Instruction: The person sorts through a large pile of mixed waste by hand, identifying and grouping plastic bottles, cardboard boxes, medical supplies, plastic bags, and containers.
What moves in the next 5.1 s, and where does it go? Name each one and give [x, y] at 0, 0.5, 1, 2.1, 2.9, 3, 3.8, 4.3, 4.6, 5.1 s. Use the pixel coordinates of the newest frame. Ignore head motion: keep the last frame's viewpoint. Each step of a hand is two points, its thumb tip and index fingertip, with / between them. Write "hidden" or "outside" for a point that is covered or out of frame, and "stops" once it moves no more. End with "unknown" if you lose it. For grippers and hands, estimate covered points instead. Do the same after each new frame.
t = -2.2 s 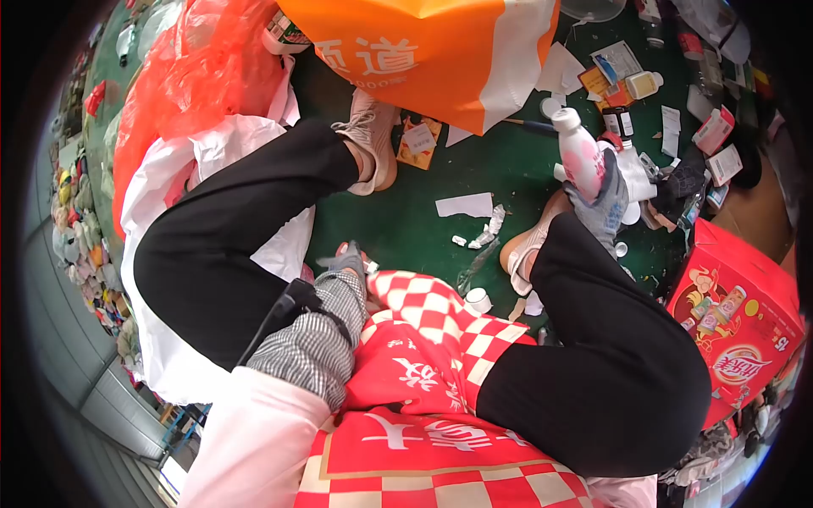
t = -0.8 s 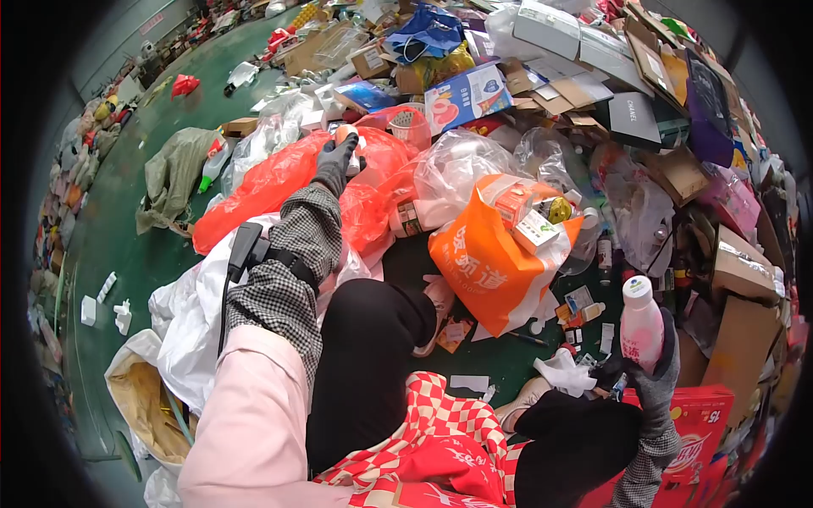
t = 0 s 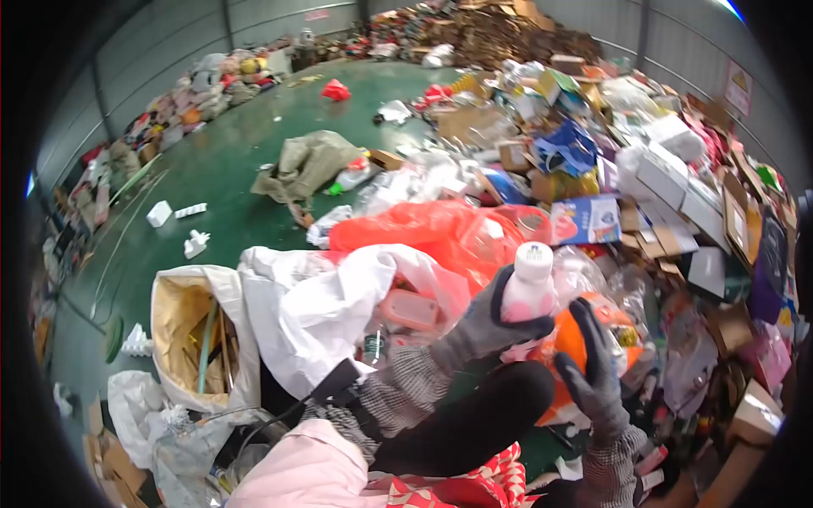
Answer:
pink and white drink bottle: [528, 290] [150, 390] [263, 473] hidden hidden hidden hidden hidden hidden hidden
black cloth: [618, 484] [618, 484] [618, 484] [618, 484] [618, 484] [621, 482] outside outside outside outside
left hand: [545, 330]/[532, 271] [171, 406]/[139, 369] [276, 486]/[257, 451] [488, 480]/[478, 470] [468, 495]/[464, 497] [475, 489]/[473, 491] [619, 445]/[624, 432] [594, 432]/[598, 423] [566, 456]/[563, 451] [570, 450]/[567, 448]
right hand: [564, 359]/[590, 308] [584, 348]/[586, 336] [575, 353]/[579, 342] outside [607, 487]/[616, 492] [615, 480]/[631, 486] outside outside outside [599, 502]/outside

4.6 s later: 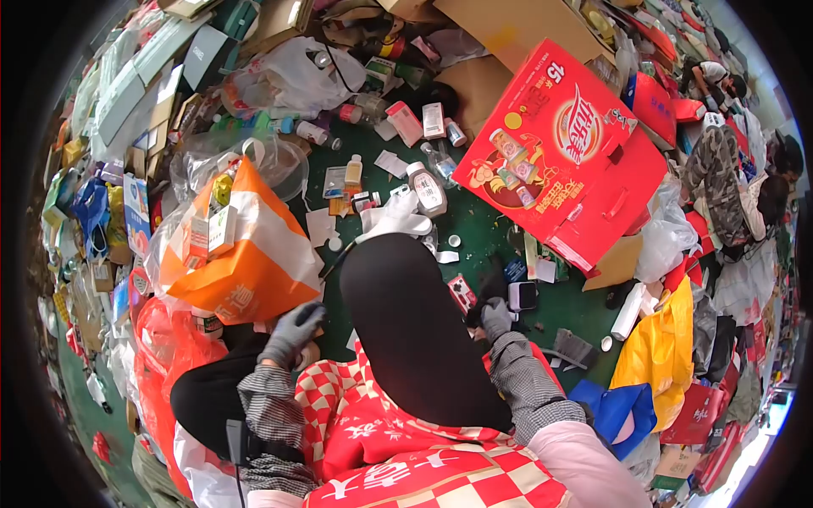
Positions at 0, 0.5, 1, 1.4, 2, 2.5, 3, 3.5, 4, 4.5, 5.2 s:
black cloth: [489, 290] [456, 273] stops
brown sauce bottle with white cap: [427, 189] [421, 181] [354, 192] [328, 195] [207, 237] outside outside hidden hidden hidden hidden
small clear water bottle: [441, 164] [441, 164] [441, 164] [408, 161] [221, 170] [180, 447] hidden hidden hidden hidden hidden
blue and white sachet: [334, 182] [334, 182] [334, 182] [334, 182] [334, 182] [334, 182] [334, 182] [334, 182] [334, 182] [334, 208] [333, 223]
left hand: [321, 314]/[321, 307] [344, 264]/[344, 264] [342, 197]/[347, 198] [318, 198]/[321, 201] [193, 254]/[203, 233] outside outside outside [142, 391]/[134, 393] [305, 232]/[303, 221] [317, 163]/[312, 154]
right hand: [485, 302]/[488, 298] [434, 205]/[450, 200] [379, 199]/[383, 195] [404, 172]/[419, 157] [240, 171]/[230, 166] [175, 433]/[155, 420] [138, 328]/[134, 329] [301, 119]/[290, 128] [379, 179]/[384, 174] [341, 162]/[345, 144] [363, 139]/[367, 120]

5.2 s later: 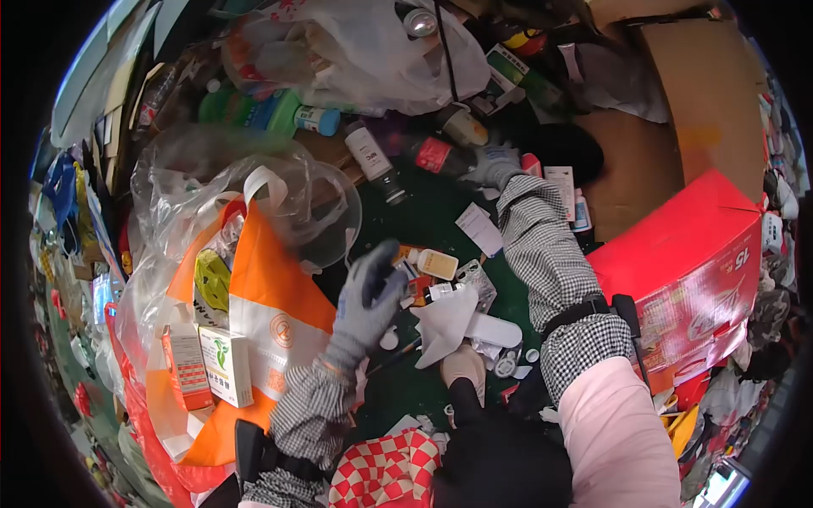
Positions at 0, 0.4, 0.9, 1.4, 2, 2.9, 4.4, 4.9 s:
clear bottle with red label: [436, 156] [433, 262] [439, 276] [293, 426] hidden hidden hidden hidden
clear bottle with white label: [371, 157] [386, 158] [372, 214] [249, 428] hidden hidden hidden hidden
clear bottle with yellow fruit label: [464, 128] [472, 226] [482, 242] [332, 469] hidden hidden hidden hidden
clear round plastic bowl: [319, 216] [319, 216] [319, 216] [319, 216] [319, 216] [319, 216] [356, 243] [364, 244]
small yellow medicine bottle: [434, 263] [434, 263] [434, 263] [434, 263] [434, 263] [434, 263] [328, 249] [361, 234]
pink and white medicine box: [531, 165] [535, 246] stops
folded white paper leaflet: [480, 229] [465, 322] [450, 269] stops
left hand: [400, 283]/[387, 249] [395, 174]/[365, 146] [384, 240]/[370, 237] [290, 487]/[293, 425] outside outside [359, 289]/[356, 286] [356, 286]/[360, 289]
right hand: [459, 191]/[467, 152] [465, 291]/[469, 255] [472, 311]/[480, 270] outside/[368, 448] unknown

